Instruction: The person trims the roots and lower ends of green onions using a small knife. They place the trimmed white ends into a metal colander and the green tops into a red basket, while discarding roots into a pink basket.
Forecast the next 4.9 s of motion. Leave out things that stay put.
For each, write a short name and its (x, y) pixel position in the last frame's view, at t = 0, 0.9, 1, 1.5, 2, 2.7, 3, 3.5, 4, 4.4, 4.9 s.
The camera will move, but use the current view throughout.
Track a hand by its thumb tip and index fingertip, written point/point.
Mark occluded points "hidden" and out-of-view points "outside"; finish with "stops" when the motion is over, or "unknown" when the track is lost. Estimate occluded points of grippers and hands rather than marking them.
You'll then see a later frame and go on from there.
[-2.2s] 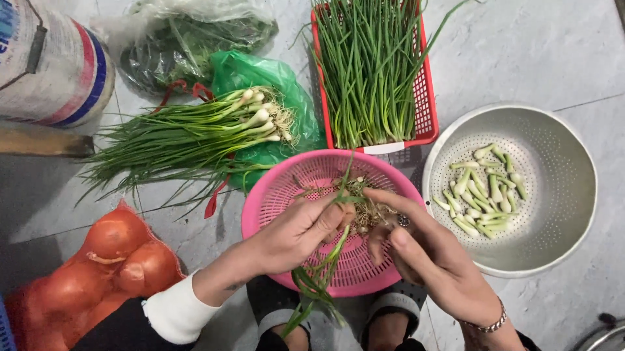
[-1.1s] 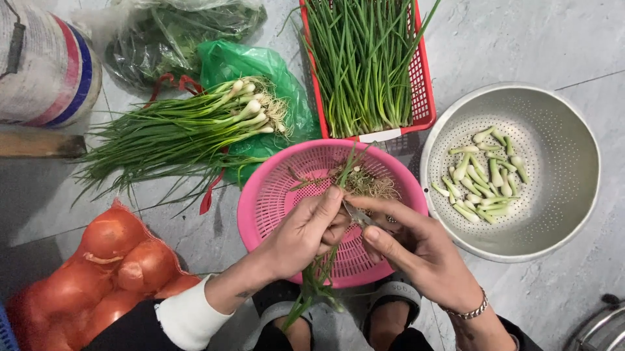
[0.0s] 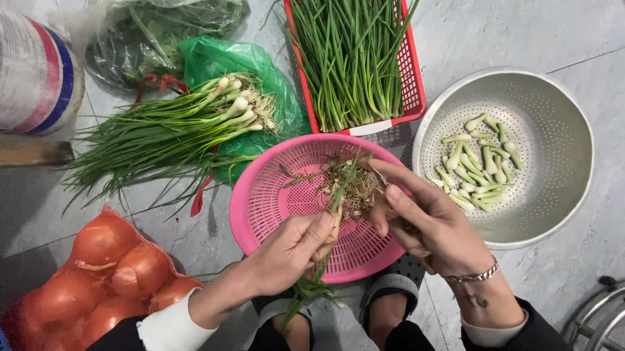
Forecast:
small knife with wooden handle: (402, 216) (388, 207) (383, 218) (350, 244) (410, 226) (464, 223) (532, 214) (499, 220) (468, 217) (429, 214) (422, 209)
green onion with thick stalk: (324, 239) (289, 232) (292, 228) (284, 178) (318, 167) (338, 139) (364, 154) (340, 181) (315, 202) (305, 202) (300, 200)
left hand: (331, 218)/(317, 251) (264, 154)/(281, 194) (264, 144)/(283, 183) (213, 81)/(245, 109) (169, 55)/(140, 55) (416, 165)/(400, 148) (436, 177)/(416, 162) (390, 199)/(371, 184) (367, 213)/(347, 202) (354, 207)/(334, 199) (345, 205)/(330, 197)
right hand: (392, 192)/(367, 164) (363, 212)/(375, 217) (355, 219)/(366, 218) (330, 251)/(316, 231) (370, 241)/(365, 225) (513, 203)/(447, 171) (509, 200)/(493, 175) (457, 193)/(455, 193) (422, 199)/(423, 199) (417, 220)/(412, 175) (421, 216)/(416, 176)

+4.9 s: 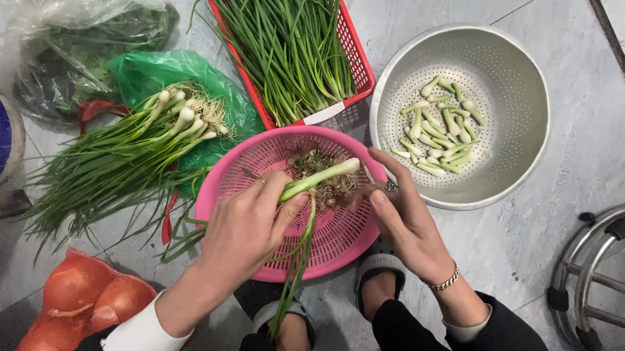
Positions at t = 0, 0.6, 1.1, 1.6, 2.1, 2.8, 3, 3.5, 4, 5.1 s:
small knife with wooden handle: (377, 187) (395, 185) (406, 195) (389, 205) (409, 206) (439, 194) (458, 192) (465, 193) (447, 192) (352, 217)
green onion with thick stalk: (256, 203) (255, 205) (254, 207) (276, 194) (425, 168) (552, 143) outside outside (269, 31) (262, 92)
green onion with small round bulb: (298, 259) (298, 259) (298, 259) (298, 259) (298, 259) (298, 259) (298, 259) (298, 259) (298, 259) (285, 269)
left hand: (303, 198)/(288, 193) (301, 202)/(283, 191) (301, 205)/(284, 196) (310, 185)/(306, 183) (391, 181)/(389, 183) (435, 172)/(424, 190) (440, 164)/(423, 180) (318, 96)/(311, 86) (300, 92)/(306, 94) (309, 231)/(309, 232)
right hand: (375, 195)/(367, 155) (367, 195)/(370, 166) (365, 186)/(369, 189) (366, 207)/(355, 196) (415, 200)/(395, 165) (447, 189)/(430, 163) (467, 177)/(453, 152) (480, 165)/(456, 151) (456, 166)/(434, 152) (350, 214)/(334, 202)

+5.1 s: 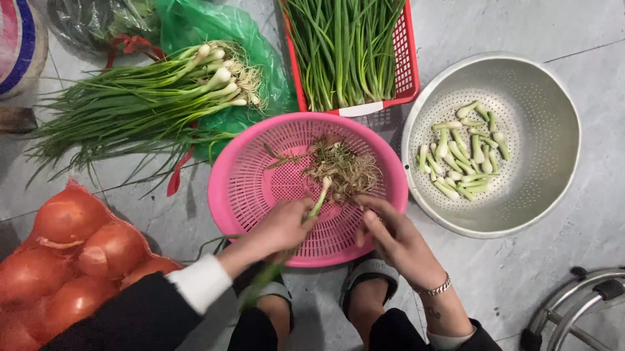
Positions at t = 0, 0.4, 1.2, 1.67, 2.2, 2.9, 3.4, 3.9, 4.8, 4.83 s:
small knife with wooden handle: (369, 216) (363, 229) (377, 236) (380, 240) (378, 244) (376, 247) (376, 243) (372, 226) (412, 217) (412, 215)
green onion with small round bulb: (285, 252) (261, 240) (258, 217) (262, 211) (263, 210) (259, 203) (260, 195) (249, 188) (295, 166) (292, 165)
left hand: (317, 220)/(316, 221) (317, 226)/(312, 231) (316, 223)/(320, 219) (315, 221)/(320, 218) (317, 222)/(321, 219) (328, 216)/(319, 220) (329, 216)/(318, 215) (318, 202)/(311, 202) (353, 229)/(361, 214) (349, 221)/(359, 202)
right hand: (369, 213)/(353, 198) (354, 223)/(337, 199) (370, 218)/(350, 196) (377, 219)/(352, 199) (374, 224)/(351, 204) (369, 225)/(351, 210) (367, 221)/(354, 212) (368, 210)/(348, 198) (378, 217)/(373, 209) (378, 217)/(372, 209)

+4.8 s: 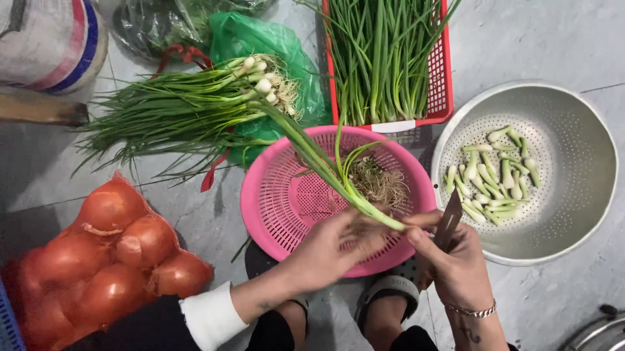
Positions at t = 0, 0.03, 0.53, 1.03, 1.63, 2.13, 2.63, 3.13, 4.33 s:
small knife with wooden handle: (441, 236) (442, 235) (422, 249) (408, 241) (388, 231) (385, 231) (424, 230) (455, 215) (502, 219)
green onion with small round bulb: (332, 177) (332, 176) (320, 163) (293, 153) (282, 219) (298, 245) (250, 130) (384, 103) (464, 131)
left hand: (384, 243)/(391, 229) (382, 234)/(390, 217) (315, 132)/(329, 138) (272, 81)/(297, 101) (291, 217)/(287, 237) (300, 245)/(295, 265) (205, 56)/(234, 84) (359, 18)/(378, 44) (536, 174)/(511, 162)
right hand: (407, 233)/(401, 225) (406, 234)/(401, 225) (385, 254)/(382, 242) (366, 252)/(362, 237) (358, 240)/(344, 235) (364, 228)/(347, 206) (450, 208)/(398, 191) (480, 202)/(442, 185) (525, 206)/(506, 185)

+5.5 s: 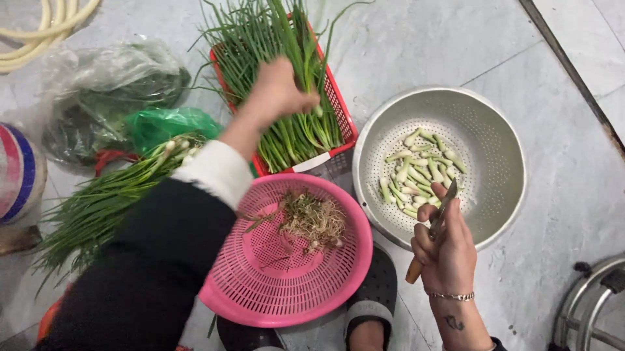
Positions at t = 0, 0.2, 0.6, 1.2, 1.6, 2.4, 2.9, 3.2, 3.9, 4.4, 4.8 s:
small knife with wooden handle: (436, 226) (429, 227) (426, 228) (398, 231) (388, 231) (387, 231) (384, 233) (391, 237) (375, 240) (354, 244) (349, 246)
green onion with small round bulb: (298, 63) (294, 95) (298, 94) (286, 103) stops
left hand: (322, 99)/(308, 89) (323, 138)/(304, 124) (318, 124)/(307, 132) (252, 126)/(252, 124) (298, 140)/(289, 122) (282, 147)/(274, 137) (294, 136)/(297, 117) (290, 133)/(304, 117) (266, 228)/(264, 200) (193, 188)/(163, 150) (195, 199)/(167, 155)
right hand: (454, 200)/(432, 185) (446, 200)/(424, 188) (441, 201)/(418, 189) (404, 206)/(386, 197) (392, 206)/(375, 197) (393, 207)/(374, 199) (389, 208)/(370, 201) (395, 211)/(376, 203) (380, 213)/(360, 208) (356, 218)/(337, 213) (349, 219)/(332, 215)

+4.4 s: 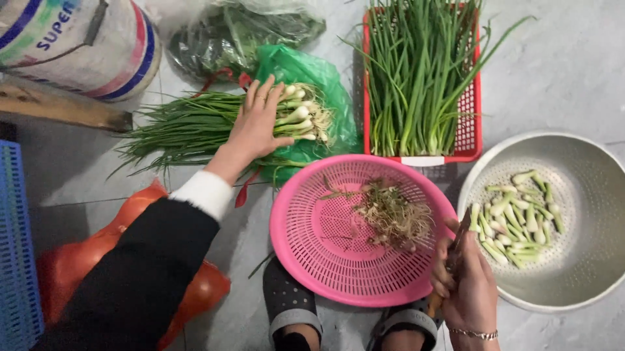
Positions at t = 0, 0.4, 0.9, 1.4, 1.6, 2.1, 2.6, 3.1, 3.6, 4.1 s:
small knife with wooden handle: (453, 255) (447, 255) (442, 256) (436, 257) (417, 265) (414, 263) (427, 262) (430, 260) (419, 268) (430, 258)
green onion with plump white bulb: hidden (228, 111) (225, 119) (234, 133) (283, 190) (319, 233) (335, 258) (321, 216) (335, 261) (337, 264)
green onion with yellowish bulb: hidden (228, 117) (226, 125) (236, 139) (288, 197) (325, 240) (355, 275) (360, 287) (341, 277) (341, 277)
left hand: (294, 136)/(284, 89) (282, 146)/(277, 94) (285, 136)/(279, 109) (310, 127)/(293, 115) (363, 195)/(357, 181) (381, 251)/(372, 235) (389, 257)/(388, 256) (367, 226)/(371, 227) (371, 218)/(373, 236) (384, 231)/(387, 256)
right hand: (469, 232)/(443, 219) (462, 231)/(436, 218) (453, 231)/(428, 220) (445, 232)/(422, 219) (423, 245)/(404, 220) (418, 262)/(397, 255) (388, 255)/(397, 270) (389, 258)/(393, 265) (403, 265)/(394, 235) (422, 259)/(414, 229)

